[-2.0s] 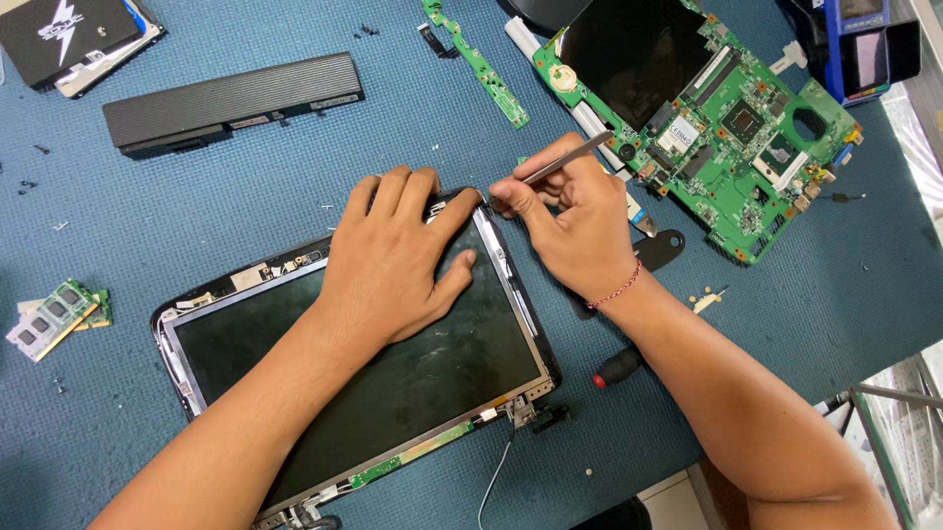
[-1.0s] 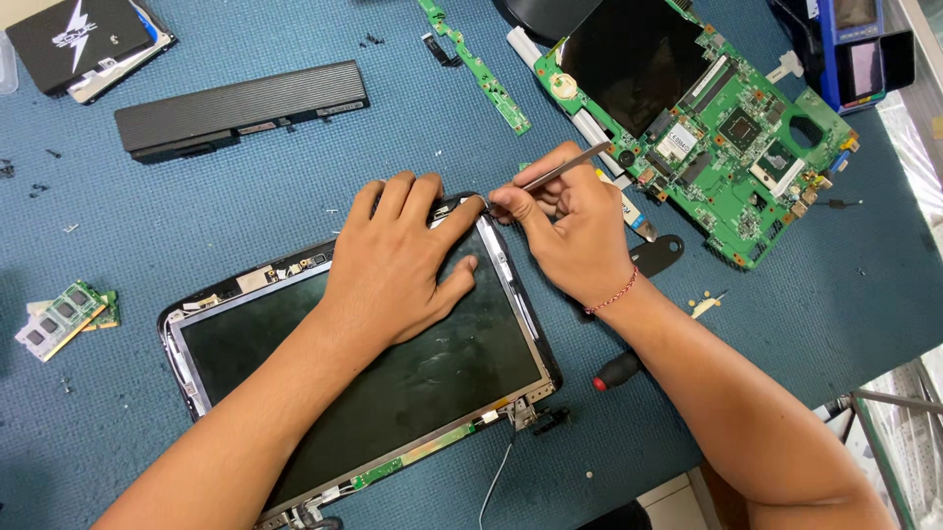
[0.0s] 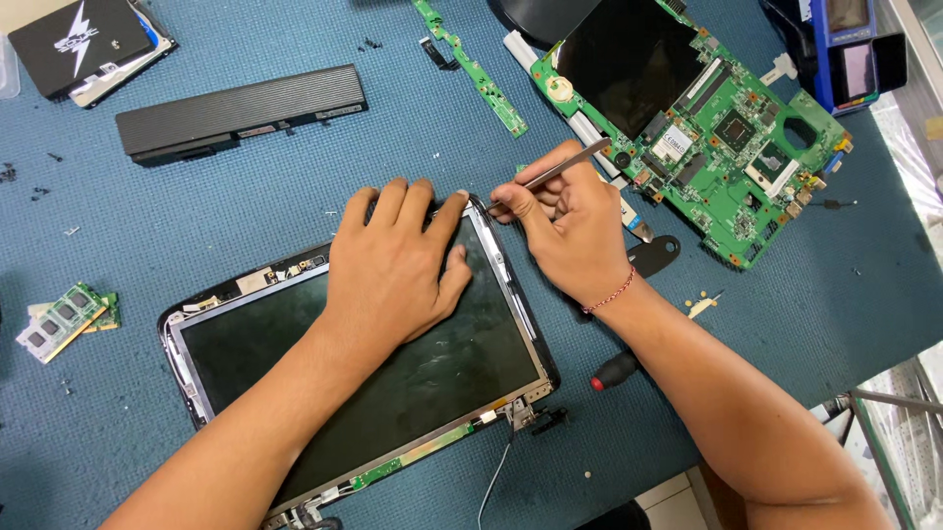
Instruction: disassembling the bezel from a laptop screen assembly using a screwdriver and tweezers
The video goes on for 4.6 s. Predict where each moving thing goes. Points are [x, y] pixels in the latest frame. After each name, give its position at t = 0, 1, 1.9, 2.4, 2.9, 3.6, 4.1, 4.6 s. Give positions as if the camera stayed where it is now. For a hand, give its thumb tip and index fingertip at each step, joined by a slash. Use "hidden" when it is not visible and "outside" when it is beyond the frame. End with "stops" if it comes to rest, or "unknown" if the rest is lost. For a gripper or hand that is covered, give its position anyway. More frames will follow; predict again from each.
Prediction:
metal tweezers: [550, 174] [549, 174] [546, 172] [539, 175] [533, 175] [572, 175] [559, 159] [544, 170]
right hand: [501, 188]/[521, 185] [497, 188]/[519, 182] [503, 183]/[520, 176] [499, 190]/[516, 182] [496, 190]/[512, 182] [539, 194]/[519, 158] [532, 163]/[517, 169] [509, 174]/[506, 184]

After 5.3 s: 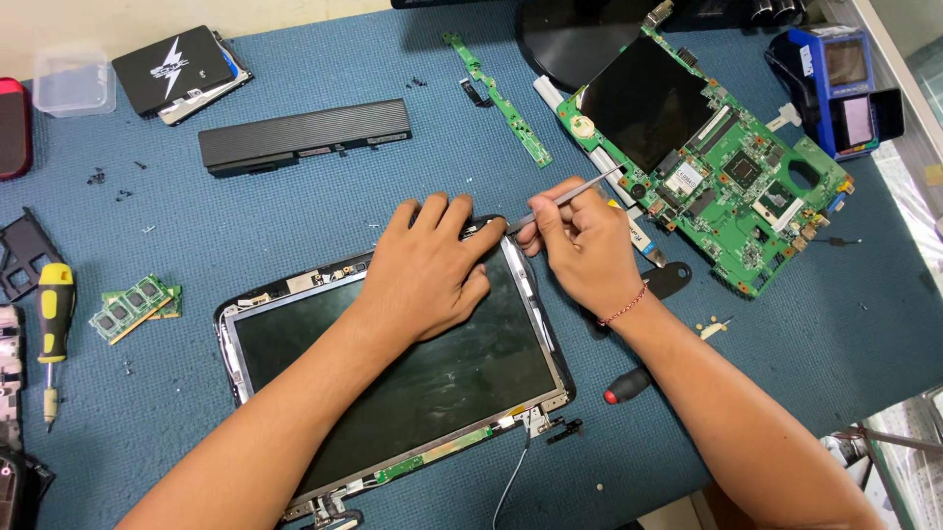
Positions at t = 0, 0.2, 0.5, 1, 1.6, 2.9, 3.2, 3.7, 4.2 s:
metal tweezers: [567, 196] [564, 196] [561, 197] [602, 181] [583, 210] [570, 219] [568, 224] [573, 224] [579, 234]
left hand: [481, 269]/[498, 226] [480, 270]/[497, 225] [480, 269]/[497, 222] [506, 307]/[526, 269] [501, 303]/[532, 272] [504, 315]/[519, 256] [501, 310]/[518, 256] [509, 325]/[530, 289] [499, 310]/[520, 257]
right hand: [538, 198]/[534, 203] [535, 199]/[532, 203] [530, 201]/[530, 203] [577, 179]/[564, 198] [561, 215]/[561, 241] [548, 234]/[551, 253] [547, 239]/[549, 256] [554, 234]/[555, 256] [561, 243]/[558, 264]

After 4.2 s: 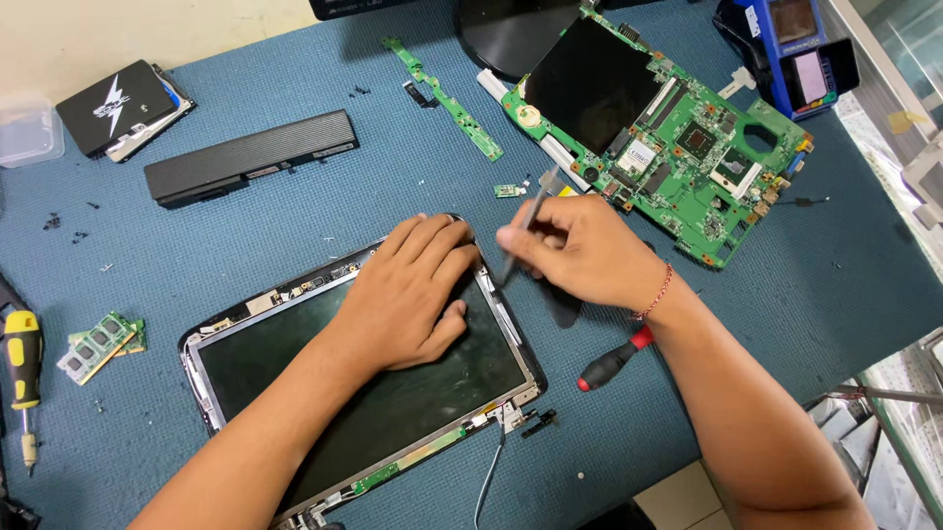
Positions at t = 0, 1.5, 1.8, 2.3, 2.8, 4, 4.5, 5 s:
metal tweezers: [529, 224] [554, 267] [556, 266] [555, 274] [556, 267] [554, 263] [568, 256] [547, 214]
left hand: [461, 308]/[477, 254] [438, 273]/[451, 211] [437, 273]/[452, 211] [437, 272]/[454, 213] [435, 273]/[452, 214] [462, 300]/[482, 287] [466, 311]/[482, 288] [453, 309]/[484, 283]
right hand: [512, 235]/[512, 256] [539, 275]/[534, 278] [541, 276]/[540, 280] [530, 284]/[544, 292] [532, 275]/[526, 280] [534, 269]/[531, 277] [548, 264]/[548, 267] [545, 212]/[546, 198]

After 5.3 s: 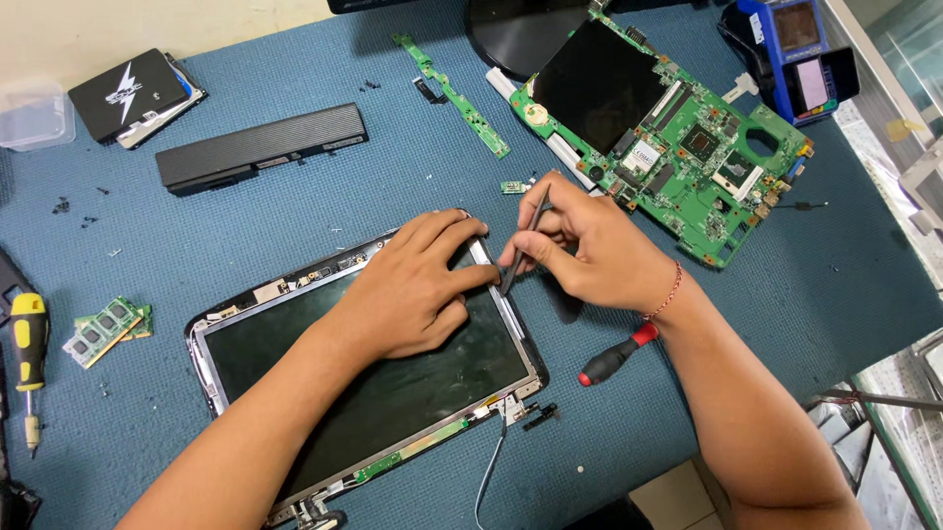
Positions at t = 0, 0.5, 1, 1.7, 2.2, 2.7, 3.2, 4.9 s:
metal tweezers: [526, 240] [525, 248] [531, 235] [524, 195] stops
left hand: [457, 299]/[489, 277] [457, 294]/[491, 251] [446, 264]/[460, 211] stops
right hand: [515, 239]/[516, 227] [506, 264]/[515, 252] [514, 247]/[518, 233] [517, 193]/[527, 182] [518, 194]/[528, 182] [510, 197]/[523, 188] stops

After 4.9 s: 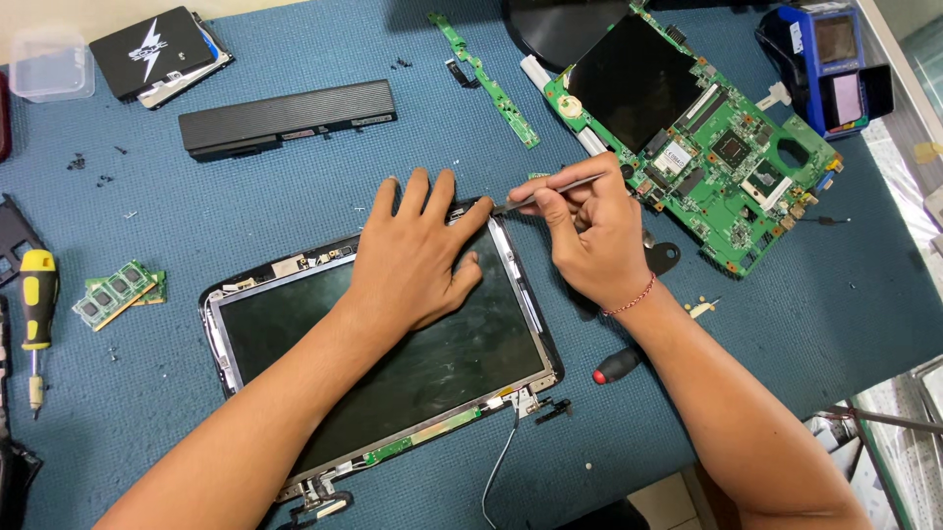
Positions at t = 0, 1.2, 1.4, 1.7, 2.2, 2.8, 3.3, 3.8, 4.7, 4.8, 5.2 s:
left hand: [472, 257]/[484, 202] [471, 256]/[485, 201] [471, 257]/[485, 200] [471, 256]/[485, 200] [471, 256]/[485, 201] [471, 256]/[485, 201] [472, 257]/[484, 201] [469, 257]/[473, 196] [469, 257]/[467, 206] stops

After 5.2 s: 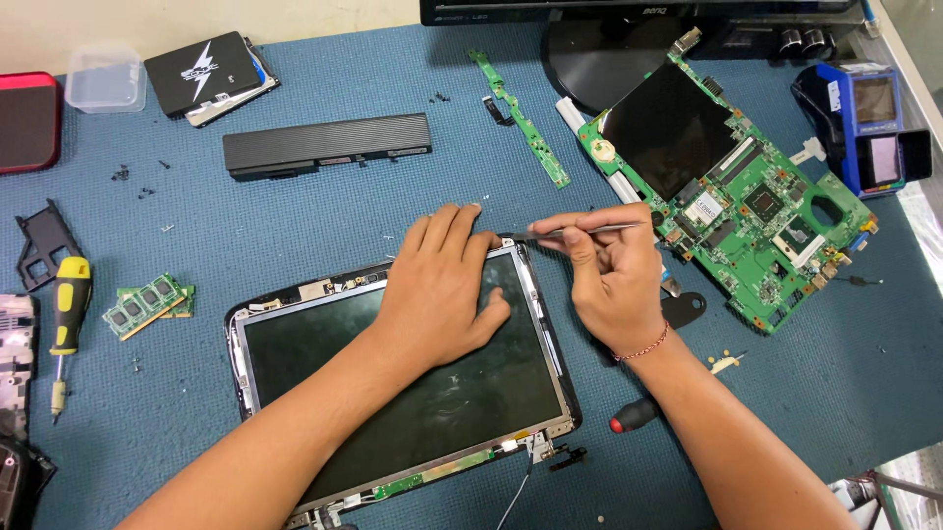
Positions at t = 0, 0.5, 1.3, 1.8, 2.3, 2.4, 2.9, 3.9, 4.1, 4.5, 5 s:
metal tweezers: [584, 231] [576, 228] [570, 226] [571, 224] [572, 224] [576, 225] [604, 209] [558, 219] stops
left hand: [496, 296]/[492, 243] [494, 296]/[492, 241] [494, 294]/[492, 244] [494, 296]/[490, 237] [495, 295]/[490, 237] [495, 295]/[489, 234] [495, 296]/[488, 232] [493, 292]/[478, 226] [493, 291]/[478, 227] stops
right hand: [579, 224]/[586, 222] [575, 224]/[582, 221] [575, 221]/[575, 217] [575, 220]/[580, 219] [578, 219]/[584, 217] [576, 219]/[580, 216] [577, 217]/[587, 181] [545, 227]/[522, 221] [544, 228]/[522, 221] [540, 224]/[523, 220] [550, 217]/[533, 220]

